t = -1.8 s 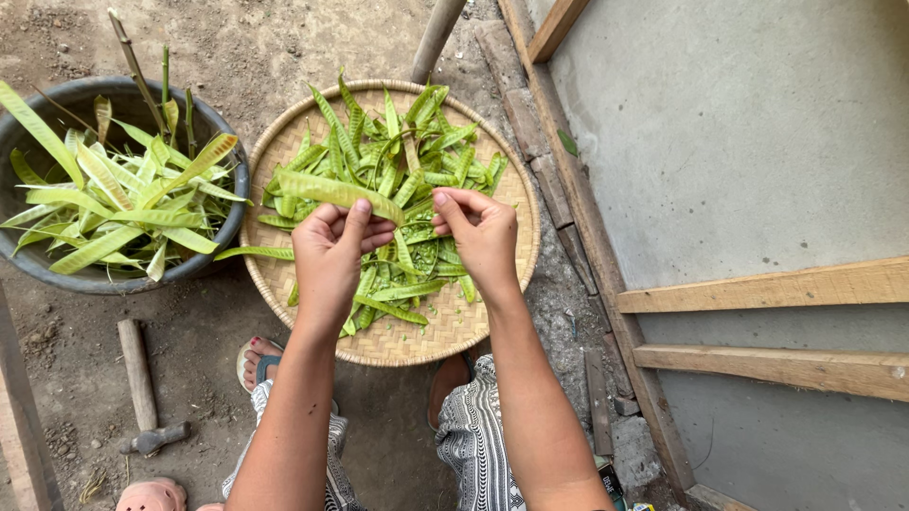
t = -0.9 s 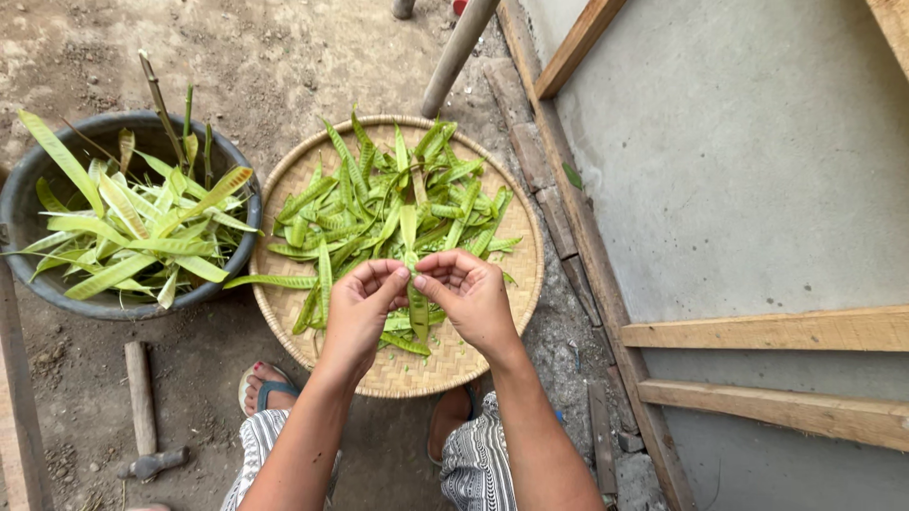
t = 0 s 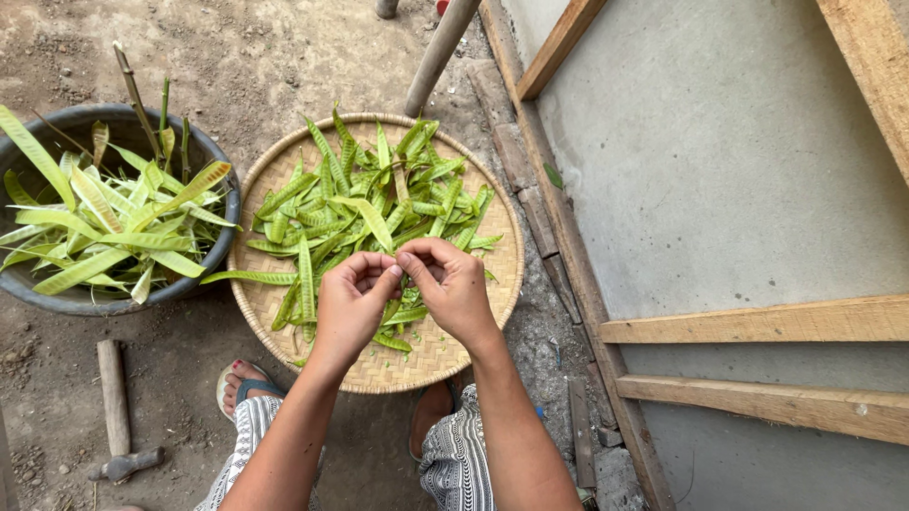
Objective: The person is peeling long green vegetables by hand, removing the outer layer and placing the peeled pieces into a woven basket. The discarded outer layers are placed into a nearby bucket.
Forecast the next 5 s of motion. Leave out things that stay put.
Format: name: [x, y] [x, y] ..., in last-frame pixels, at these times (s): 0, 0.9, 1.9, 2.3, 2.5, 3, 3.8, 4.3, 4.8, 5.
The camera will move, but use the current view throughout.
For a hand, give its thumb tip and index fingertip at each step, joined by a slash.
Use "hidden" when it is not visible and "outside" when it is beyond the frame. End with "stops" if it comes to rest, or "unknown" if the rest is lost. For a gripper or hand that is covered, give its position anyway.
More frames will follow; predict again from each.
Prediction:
flat green bean pod: [376, 227] [368, 231] [364, 237] [355, 236] [368, 237] [384, 258] [109, 166] [44, 122] stops
left hand: [397, 270]/[399, 267] [389, 258]/[388, 252] [370, 247]/[366, 243] [346, 238]/[342, 231] [368, 247]/[355, 232] [386, 265]/[375, 245] [152, 198]/[135, 186] [199, 252]/[258, 294] [270, 262]/[279, 248] [285, 260]/[296, 250]
right hand: [404, 259]/[401, 256] [403, 266]/[403, 248] [405, 254]/[402, 246] [394, 272]/[391, 255] [392, 270]/[389, 254] [412, 270]/[406, 265] [465, 246]/[463, 243] [461, 233]/[452, 266] [332, 284]/[338, 281] [324, 273]/[331, 273]

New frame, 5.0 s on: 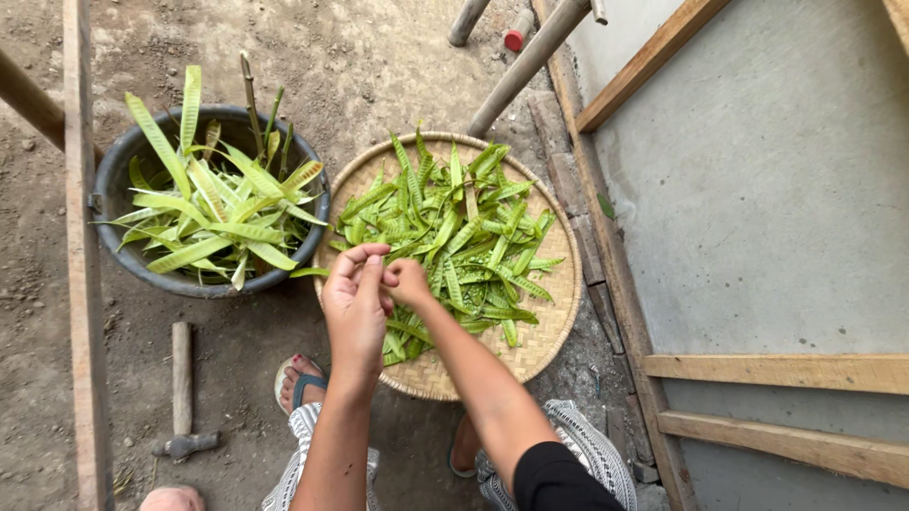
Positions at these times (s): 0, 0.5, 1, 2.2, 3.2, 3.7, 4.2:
flat green bean pod: hidden [439, 284] [448, 265] [334, 308] [436, 257] [476, 279] [489, 276]
left hand: [375, 257]/[384, 249] [421, 247]/[427, 234] [469, 269]/[465, 260] [426, 236]/[425, 240] [429, 254]/[424, 242] [464, 280]/[468, 276] [481, 278]/[482, 278]
right hand: [376, 273]/[382, 274] [448, 304]/[449, 294] [489, 266]/[490, 254] [441, 317]/[446, 322] [446, 260]/[445, 238] [486, 277]/[478, 264] [499, 275]/[500, 266]

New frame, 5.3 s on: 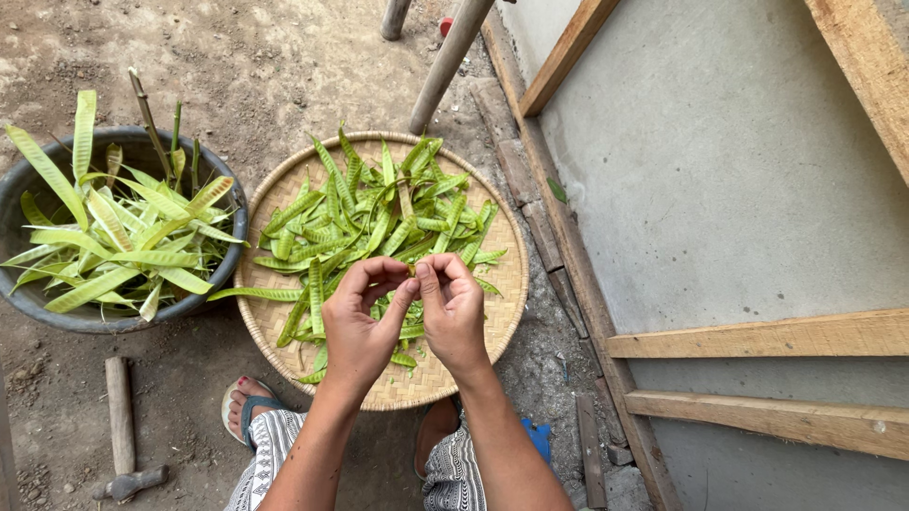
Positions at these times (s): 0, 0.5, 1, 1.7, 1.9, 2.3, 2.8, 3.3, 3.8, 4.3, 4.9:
flat green bean pod: [413, 273] [406, 272] [380, 265] [401, 300] [394, 302] [398, 282] [393, 265] [374, 264] [393, 259] [393, 255] [412, 270]
left hand: [412, 283]/[401, 265] [395, 269]/[394, 266] [374, 260]/[371, 255] [389, 268]/[393, 255] [391, 266]/[396, 252] [397, 270]/[394, 261] [388, 267]/[381, 256] [364, 257]/[363, 245] [392, 260]/[397, 255] [340, 240]/[347, 240] [359, 248]/[360, 243]
right hand: [419, 268]/[416, 271] [415, 262]/[416, 271] [391, 270]/[393, 261] [413, 272]/[412, 255] [411, 270]/[409, 255] [408, 264]/[408, 263] [399, 265]/[404, 260] [423, 252]/[422, 244] [401, 267]/[395, 268] [449, 252]/[447, 253] [435, 255]/[439, 240]

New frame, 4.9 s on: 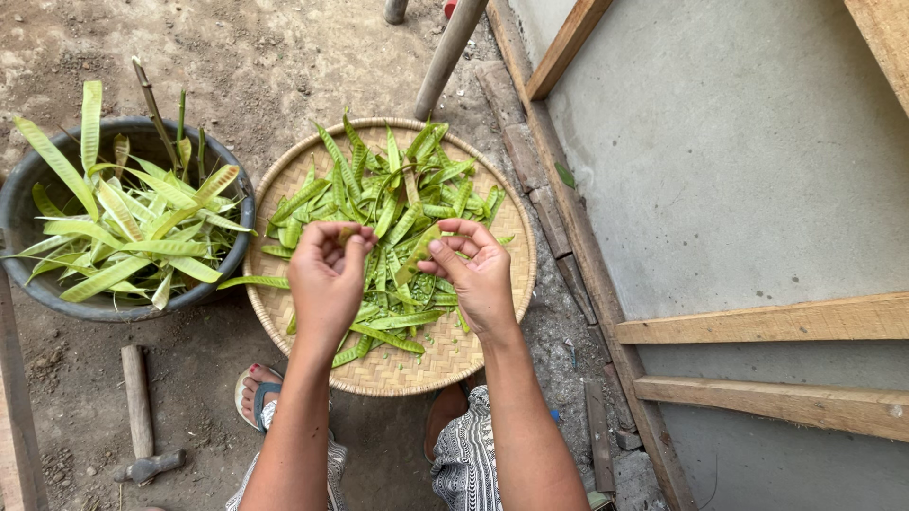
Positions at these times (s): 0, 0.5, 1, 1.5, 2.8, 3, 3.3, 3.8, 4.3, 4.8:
flat green bean pod: [412, 258] [402, 254] [390, 261] [390, 248] [406, 244] [410, 244] [401, 235] [395, 240] [385, 230] [387, 243]
left hand: [358, 237]/[359, 232] [407, 252]/[409, 247] [377, 241]/[377, 238] [380, 239]/[379, 235] [391, 246]/[378, 225] [396, 247]/[398, 238] [396, 248]/[393, 241] [393, 250]/[390, 245] stops
right hand: [436, 243]/[439, 229] [409, 251]/[409, 238] [425, 246]/[426, 229] [401, 257]/[402, 241] [411, 254]/[406, 250] [419, 251]/[415, 247] [413, 248]/[417, 231] [427, 239]/[425, 230] [406, 253]/[408, 241] [424, 241]/[422, 242]

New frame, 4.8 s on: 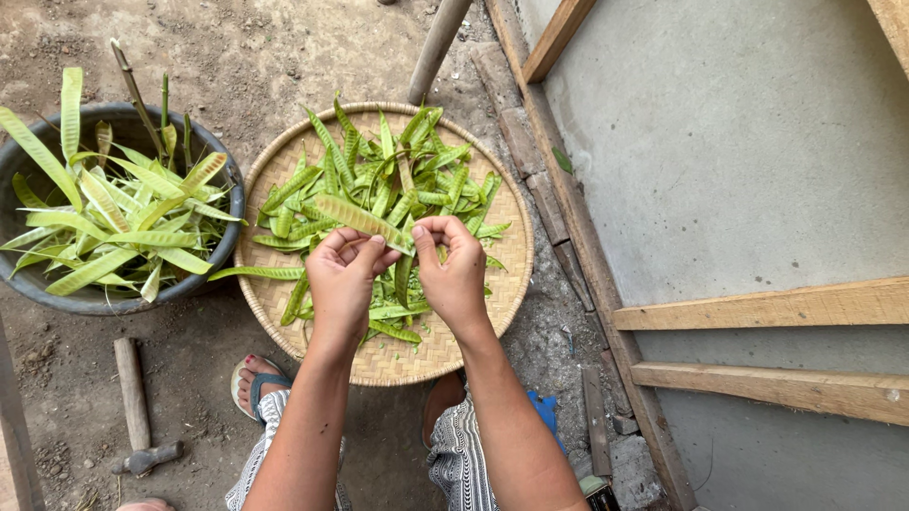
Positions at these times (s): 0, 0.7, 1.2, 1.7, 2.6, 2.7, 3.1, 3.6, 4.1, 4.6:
flat green bean pod: [378, 230] [361, 239] [359, 244] [385, 197] [355, 206] [354, 210] [358, 208] [357, 210] [346, 204] [372, 209]
left hand: [378, 236]/[376, 235] [388, 231]/[382, 218] [383, 234]/[373, 221] [398, 233]/[394, 225] [374, 221]/[374, 227] [373, 226]/[376, 223] [381, 228]/[381, 226] [377, 229]/[374, 233] [365, 219]/[363, 225] [390, 234]/[383, 235]
right hand: [416, 228]/[415, 229] [406, 234]/[401, 224] [422, 230]/[424, 218] [417, 232]/[413, 229] [425, 224]/[434, 214] [417, 224]/[417, 216] [402, 234]/[407, 217] [419, 230]/[422, 227] [395, 247]/[397, 232] [435, 224]/[435, 214]

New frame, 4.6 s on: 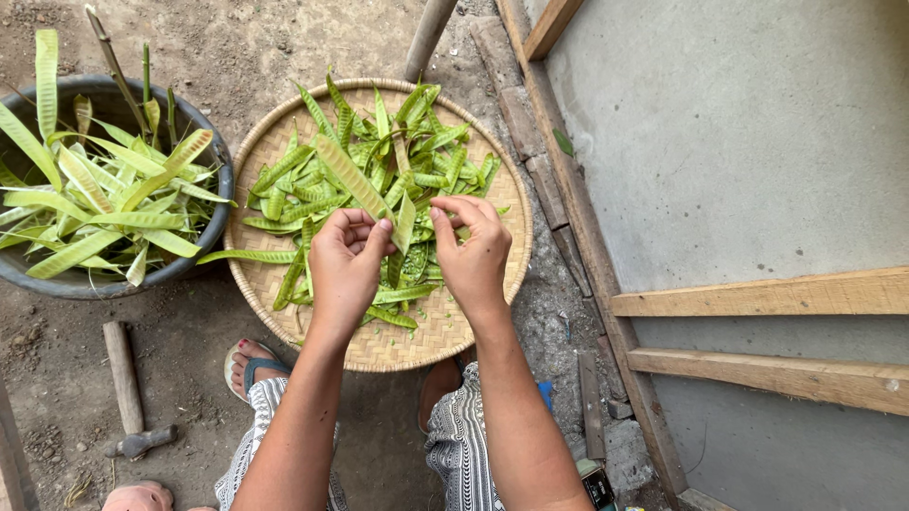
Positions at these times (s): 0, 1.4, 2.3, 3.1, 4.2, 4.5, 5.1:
flat green bean pod: [366, 196] [402, 171] [311, 174] [367, 186] [348, 187] [335, 177] [332, 182]
left hand: [386, 222]/[378, 223] [399, 222]/[385, 207] [335, 203]/[334, 212] [387, 219]/[368, 215] [373, 210]/[370, 217] [366, 202]/[366, 208] [374, 209]/[374, 214]
right hand: [432, 212]/[433, 202] [404, 215]/[402, 216] [450, 207]/[445, 207] [402, 224]/[401, 221] [410, 222]/[415, 213] [401, 233]/[401, 229] [396, 227]/[396, 212]

